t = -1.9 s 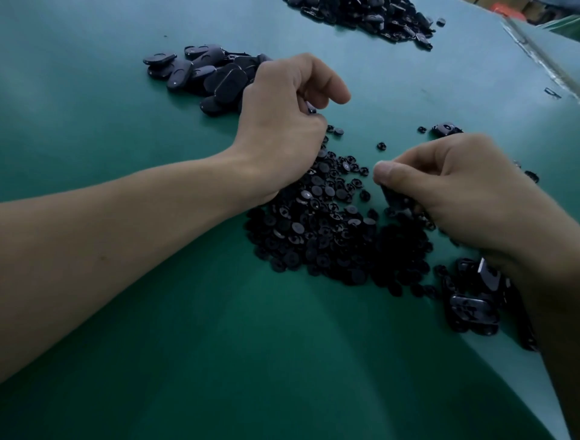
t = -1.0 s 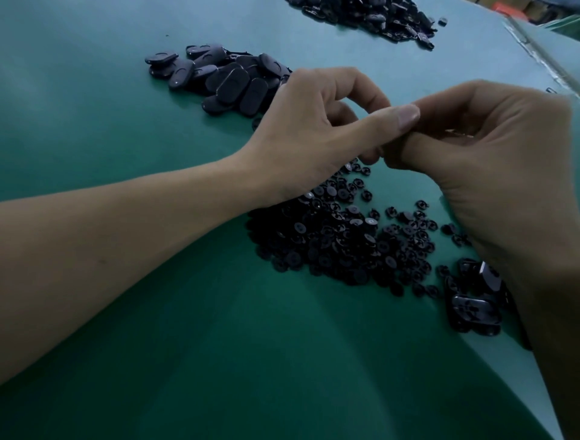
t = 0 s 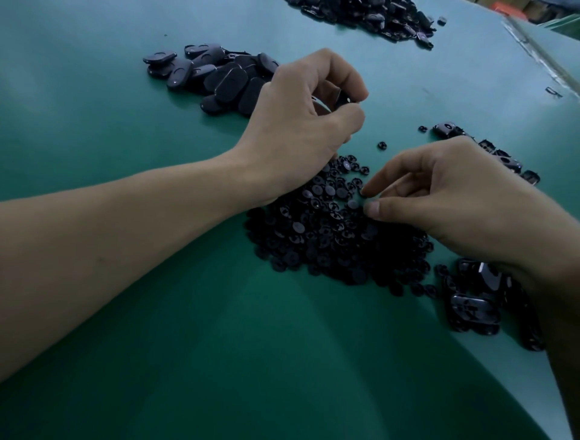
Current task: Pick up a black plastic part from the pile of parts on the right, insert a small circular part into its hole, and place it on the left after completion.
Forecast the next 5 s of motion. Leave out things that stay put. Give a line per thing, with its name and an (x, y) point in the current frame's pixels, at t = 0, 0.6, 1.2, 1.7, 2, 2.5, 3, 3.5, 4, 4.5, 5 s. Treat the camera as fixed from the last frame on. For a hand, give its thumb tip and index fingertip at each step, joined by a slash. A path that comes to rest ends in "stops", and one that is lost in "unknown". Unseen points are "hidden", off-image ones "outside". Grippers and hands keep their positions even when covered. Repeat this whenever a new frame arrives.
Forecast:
black oval plastic part: (343, 100) (345, 102) (348, 104) (379, 113) (383, 120) (388, 127) (384, 123) (382, 127) (384, 127) (381, 122) (383, 120)
left hand: (357, 109)/(362, 97) (356, 112)/(365, 100) (361, 115)/(370, 100) (375, 127)/(373, 115) (377, 129)/(379, 118) (376, 133)/(383, 114) (376, 132)/(381, 113) (379, 140)/(385, 118) (378, 145)/(382, 119) (379, 140)/(389, 116) (377, 133)/(387, 109)
right hand: (358, 207)/(362, 198) (360, 195)/(364, 195) (365, 172)/(378, 194) (385, 133)/(384, 128) (406, 124)/(404, 91) (405, 121)/(410, 117) (390, 125)/(396, 120) (394, 125)/(395, 121) (394, 120)/(391, 107) (391, 121)/(393, 110) (390, 124)/(396, 107)

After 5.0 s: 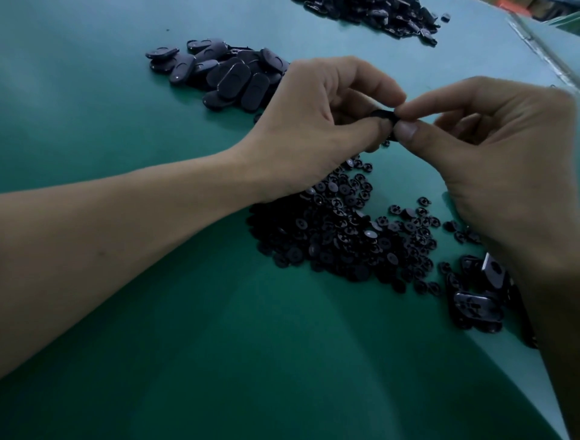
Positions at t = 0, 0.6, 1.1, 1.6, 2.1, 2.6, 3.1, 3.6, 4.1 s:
black oval plastic part: (386, 117) (391, 116) (394, 120) (394, 132) (383, 124) stops
left hand: (380, 131)/(390, 106) (378, 124)/(380, 96) (383, 125)/(383, 95) (379, 141)/(382, 111) (373, 136)/(371, 108) (380, 141)/(378, 108) (384, 143)/(383, 117) (385, 145)/(384, 107) (381, 150)/(384, 113)
right hand: (393, 121)/(400, 104) (397, 115)/(395, 114) (407, 118)/(401, 124) (399, 136)/(400, 150) (386, 130)/(388, 118) (388, 129)/(390, 128) (398, 119)/(398, 113) (400, 121)/(398, 118) (401, 124)/(400, 119)

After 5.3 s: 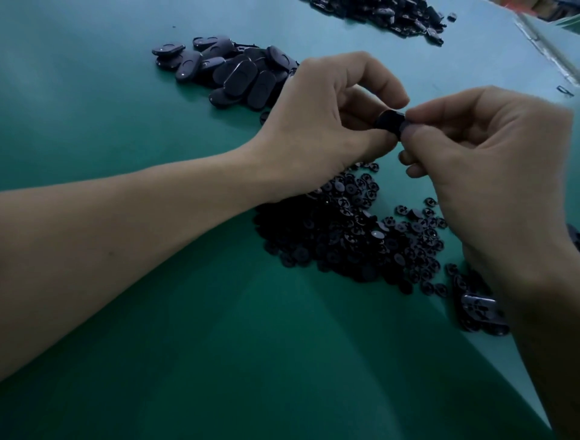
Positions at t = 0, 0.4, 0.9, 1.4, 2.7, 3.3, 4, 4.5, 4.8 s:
black oval plastic part: (391, 122) (392, 120) (392, 119) (389, 123) (381, 126) (386, 126) (385, 130) (388, 117) (378, 124)
small black circular insert: hidden (422, 115) (430, 110) (408, 116) (415, 120) (406, 127) (411, 109) (410, 117) (413, 118)
left hand: (389, 147)/(393, 113) (381, 146)/(387, 111) (379, 144)/(382, 108) (378, 146)/(381, 116) (367, 149)/(368, 121) (372, 142)/(377, 120) (377, 145)/(388, 116) (388, 135)/(399, 114) (385, 116)/(382, 107)
right hand: (409, 117)/(409, 111) (422, 113)/(415, 93) (437, 102)/(413, 83) (407, 115)/(411, 106) (401, 123)/(414, 111) (402, 127)/(405, 126) (409, 111)/(418, 104) (410, 120)/(414, 114) (414, 120)/(421, 112)

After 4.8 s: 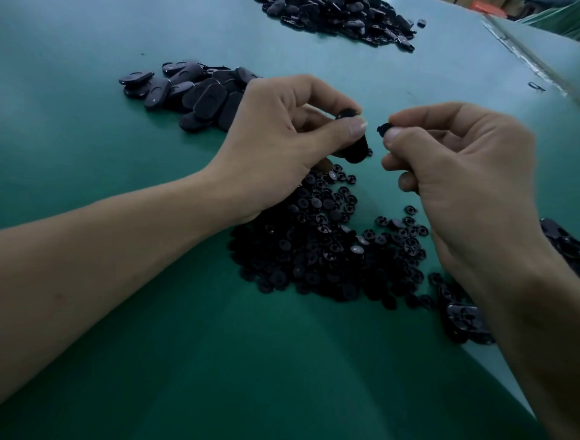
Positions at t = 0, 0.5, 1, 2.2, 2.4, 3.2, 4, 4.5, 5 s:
black oval plastic part: (352, 138) (361, 136) (362, 136) (361, 138) (363, 141) (357, 145) (300, 56) (280, 77) (260, 77)
small black circular insert: (384, 130) (374, 135) (370, 140) hidden hidden hidden hidden hidden hidden
left hand: (357, 129)/(353, 121) (356, 139)/(350, 128) (353, 149)/(351, 135) (359, 142)/(354, 114) (359, 151)/(358, 121) (355, 152)/(347, 134) (287, 55)/(295, 44) (269, 71)/(284, 59) (271, 76)/(275, 52)
right hand: (386, 131)/(391, 124) (372, 133)/(377, 130) (362, 137)/(373, 137) (370, 142)/(372, 128) (368, 145)/(373, 136) (365, 146)/(364, 142) (341, 174)/(340, 185) (343, 173)/(337, 184) (352, 151)/(346, 167)

